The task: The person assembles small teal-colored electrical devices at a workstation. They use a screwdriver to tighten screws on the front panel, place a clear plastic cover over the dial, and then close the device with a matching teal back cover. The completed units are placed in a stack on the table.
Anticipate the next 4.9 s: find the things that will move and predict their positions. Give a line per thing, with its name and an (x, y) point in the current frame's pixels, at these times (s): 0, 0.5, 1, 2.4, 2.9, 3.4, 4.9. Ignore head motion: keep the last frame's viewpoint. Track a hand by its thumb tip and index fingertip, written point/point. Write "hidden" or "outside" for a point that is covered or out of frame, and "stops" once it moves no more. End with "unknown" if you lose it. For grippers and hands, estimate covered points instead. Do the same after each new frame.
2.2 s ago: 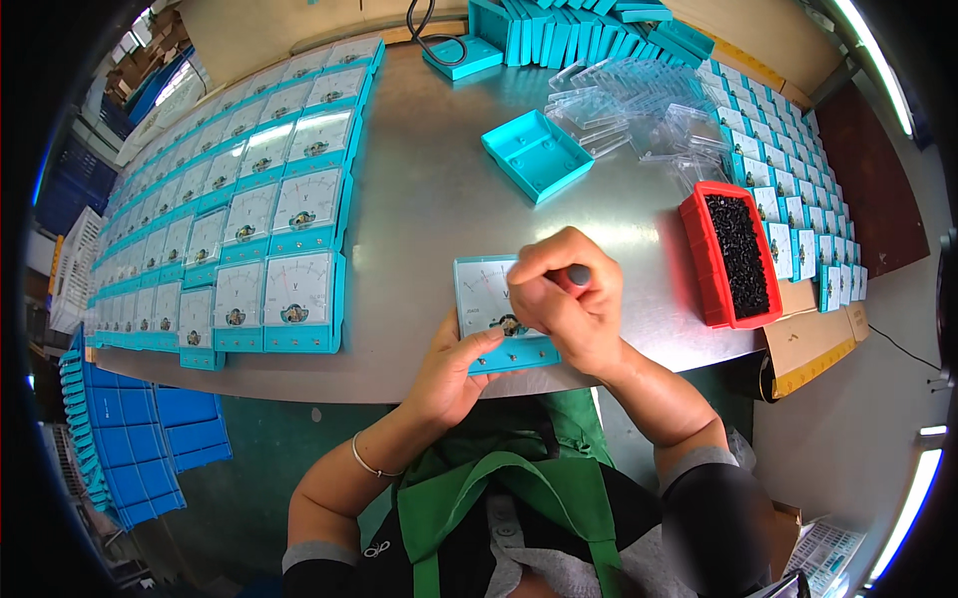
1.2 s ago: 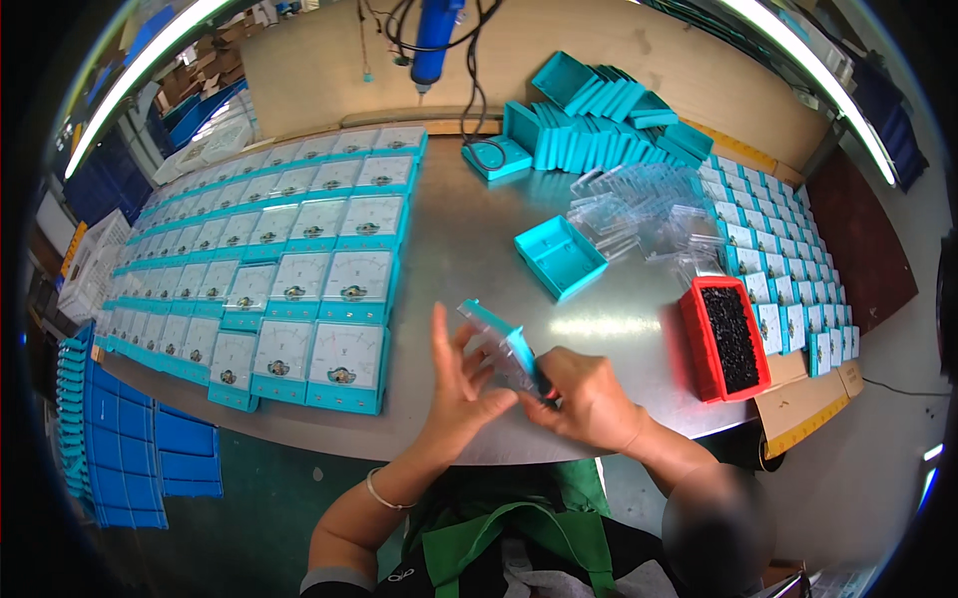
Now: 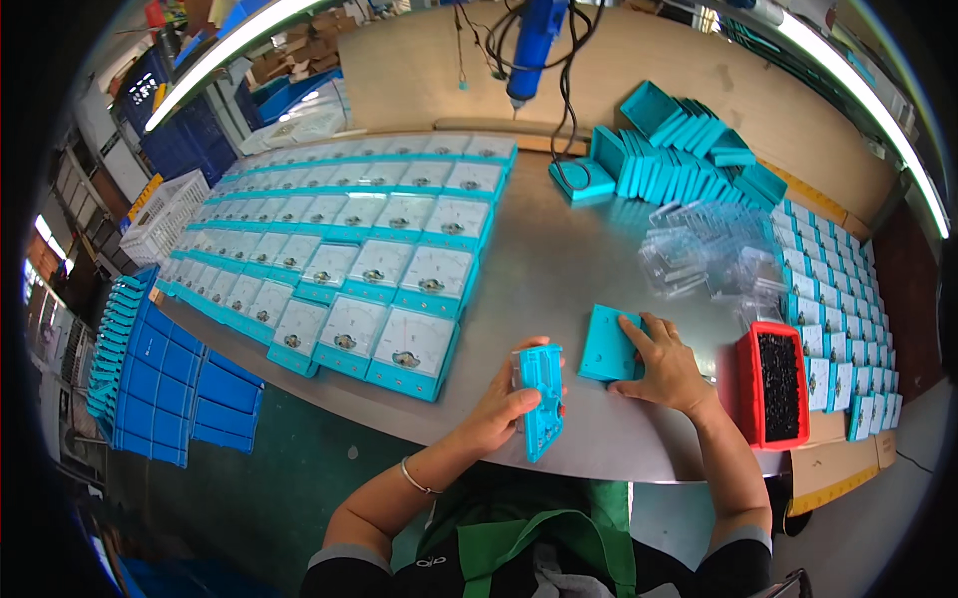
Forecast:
red-handled screwdriver: (666, 371) (613, 435) (599, 426) hidden hidden hidden (659, 413)
teal voltmeter panel with clear cover: (539, 399) (528, 396) (547, 415) (509, 300) (525, 209) stops
teal back cover: (615, 345) (573, 382) (568, 400) (511, 312) (531, 223) stops
teal back cover: (581, 179) (581, 179) (581, 179) (589, 225) (571, 345) stops
teal voltmeter panel: (817, 383) (817, 383) (817, 383) (817, 383) (817, 383) (824, 391) (593, 429)
left hand: (537, 394)/(543, 339) (540, 403)/(526, 334) (573, 452)/(546, 350) (498, 342)/(519, 308) (508, 242)/(526, 210) (580, 403)/(601, 356) (592, 442)/(598, 429)
right hand: (615, 385)/(625, 321) (594, 393)/(571, 364) (568, 461)/(575, 370) (585, 279)/(590, 253) (810, 385)/(816, 376) (822, 402)/(828, 399) (671, 412)/(656, 402)

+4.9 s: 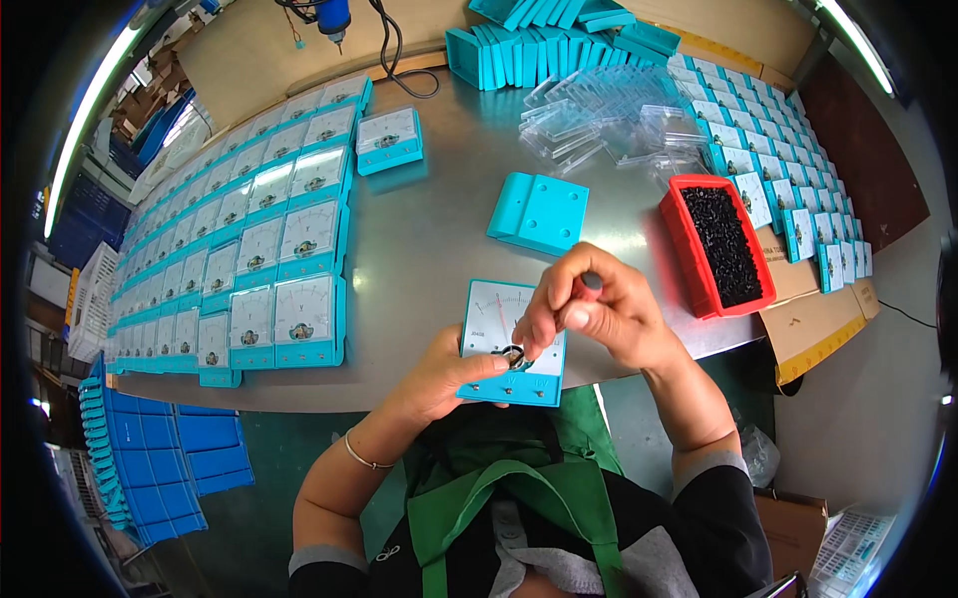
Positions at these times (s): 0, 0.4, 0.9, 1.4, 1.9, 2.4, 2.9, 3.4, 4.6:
red-handled screwdriver: (563, 309) (592, 225) (610, 182) (647, 286) (704, 281) (748, 276) (638, 321) (617, 316) (607, 335)
teal voltmeter panel: (513, 344) (473, 307) (476, 298) (541, 355) (572, 367) (576, 395) (565, 395) stops
clear plastic dial cover: hidden hidden (576, 145) (561, 297) stops
left hand: (510, 361)/(520, 342) (478, 332)/(479, 301) (473, 319)/(478, 289) (519, 382)/(535, 335) (550, 398)/(573, 341) (555, 419)/(580, 376) (545, 422)/(564, 380) stops
right hand: (576, 305)/(556, 297) (564, 230)/(564, 205) (557, 169)/(566, 151) (606, 310)/(592, 293) (720, 270)/(724, 264) (725, 262)/(723, 249) (625, 315)/(616, 303) (589, 327)/(586, 319) (580, 340)/(583, 332)

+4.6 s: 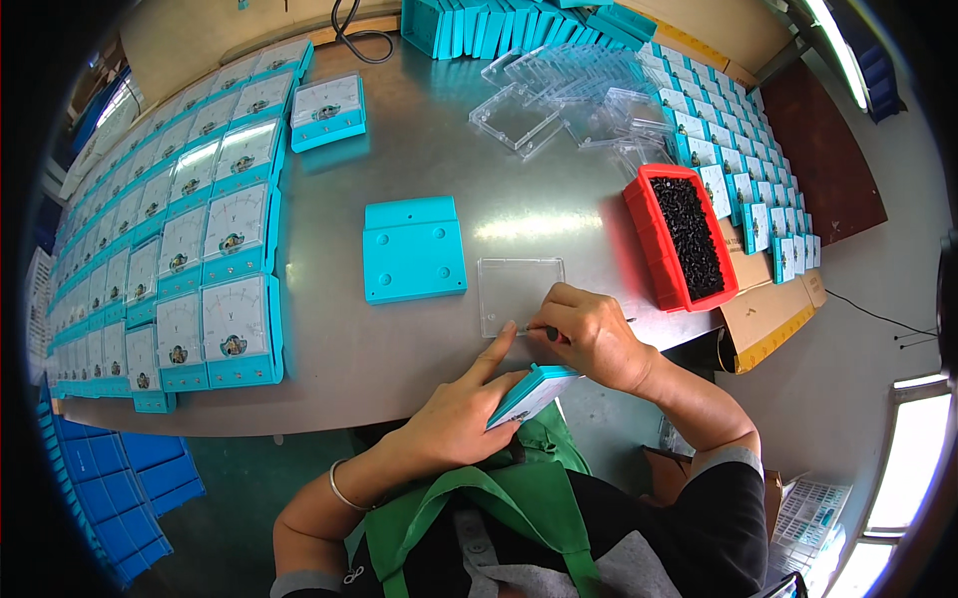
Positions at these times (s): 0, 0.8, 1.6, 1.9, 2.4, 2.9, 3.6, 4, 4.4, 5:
red-handled screwdriver: (572, 330) (592, 285) (584, 311) (573, 294) (608, 297) (539, 328) (576, 336) (557, 343) (536, 350) (502, 362)
teal voltmeter panel: (531, 396) (530, 397) (502, 396) (433, 337) (441, 336) (460, 342) (448, 358) (487, 363) (487, 365) (417, 322)
clear plastic dial cover: (521, 296) (521, 296) (521, 296) (521, 296) (561, 266) (462, 318) (447, 339) (485, 344) (486, 345) (406, 315)
small black adjuster pin: (522, 332) (526, 326) (526, 326) (526, 326) (559, 300) (463, 354) (452, 384) (490, 389) (489, 390) hidden
left hand: (514, 428)/(523, 382) (511, 427)/(527, 376) (485, 425)/(493, 380) (432, 364)/(434, 327) (449, 364)/(441, 321) (388, 326)/(447, 318) (448, 394)/(453, 341) (473, 398)/(487, 351) (472, 398)/(485, 353) (423, 388)/(318, 288)
right hand: (543, 336)/(546, 328) (550, 276)/(545, 253) (553, 297)/(545, 299) (547, 294)/(533, 289) (567, 332)/(568, 264) (506, 372)/(478, 317) (517, 359)/(503, 328) (495, 401)/(483, 387) (494, 403)/(485, 390) (460, 383)/(474, 352)

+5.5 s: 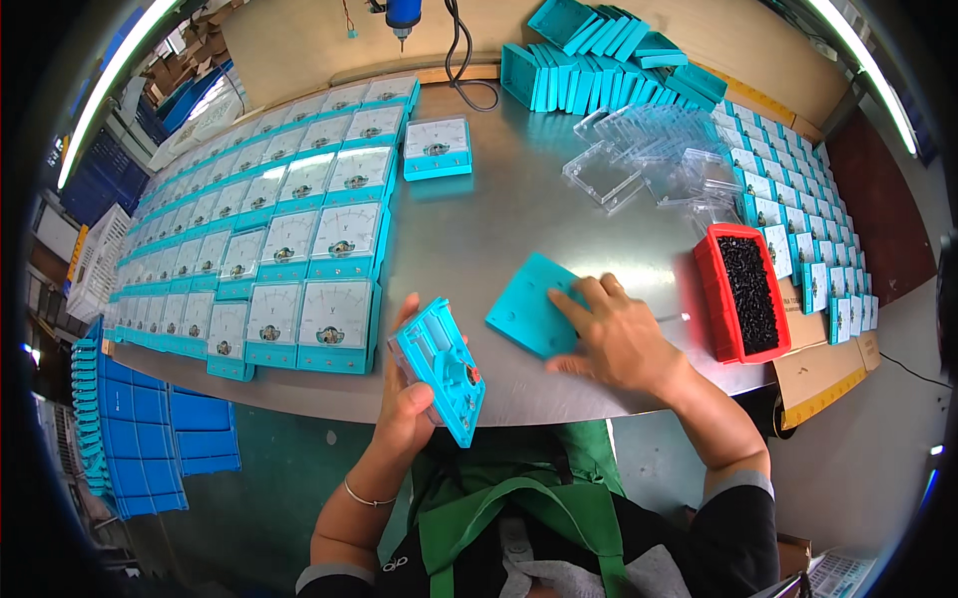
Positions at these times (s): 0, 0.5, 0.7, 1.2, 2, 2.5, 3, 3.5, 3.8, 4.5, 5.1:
red-handled screwdriver: (629, 324) (617, 319) (580, 307) (579, 330) (576, 376) (560, 272) (599, 310) (613, 312) (622, 314) (648, 318) (612, 321)
teal back cover: (539, 306) (532, 322) (508, 305) (531, 346) (532, 359) (487, 290) (450, 187) (431, 157) stops
teal voltmeter panel: (442, 371) (452, 368) (440, 370) (475, 369) (515, 381) (479, 282) (446, 175) (430, 146) stops
clear plastic dial cover: (412, 363) (416, 355) (406, 360) (454, 352) (498, 377) (480, 271) (446, 165) (430, 138) stops
teal voltmeter panel: (775, 251) (775, 251) (775, 251) (775, 251) (775, 251) (775, 251) (775, 251) (775, 251) (777, 248) (524, 318) (559, 359)
left hand: (426, 386)/(414, 300) (427, 372)/(431, 291) (418, 380)/(424, 297) (484, 384)/(459, 293) (531, 432)/(504, 314) (502, 343)/(501, 265) (459, 223)/(469, 165) (497, 252)/(515, 192) (532, 358)/(549, 303) (521, 332)/(532, 314) (554, 379)/(559, 357)
right hand: (559, 361)/(560, 294) (568, 366)/(556, 313) (529, 348)/(525, 291) (565, 332)/(520, 311) (549, 428)/(533, 323) (518, 269)/(519, 251) (566, 322)/(565, 267) (780, 289)/(785, 267) (774, 272)/(782, 257) (625, 312)/(619, 305) (621, 286)/(603, 278)

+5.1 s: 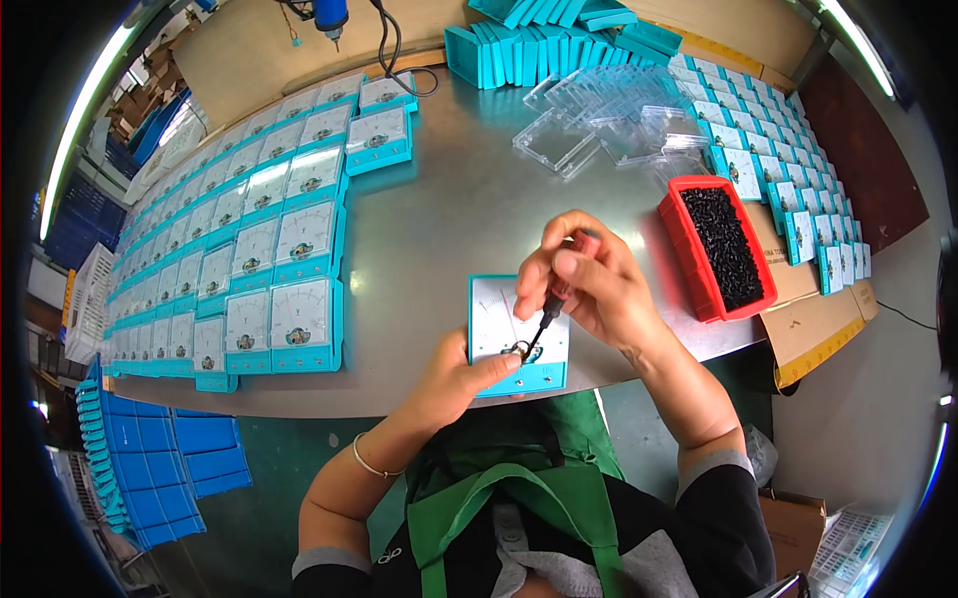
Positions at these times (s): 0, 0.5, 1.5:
red-handled screwdriver: (561, 289) (596, 205) (599, 242)
teal voltmeter panel: (518, 335) (487, 321) (429, 299)
clear plastic dial cover: (555, 144) (551, 146) (531, 222)
left hand: (516, 356)/(522, 333) (482, 342)/(487, 316) (427, 321)/(432, 297)
right hand: (565, 251)/(548, 245) (543, 189)/(546, 159) (521, 260)/(538, 198)

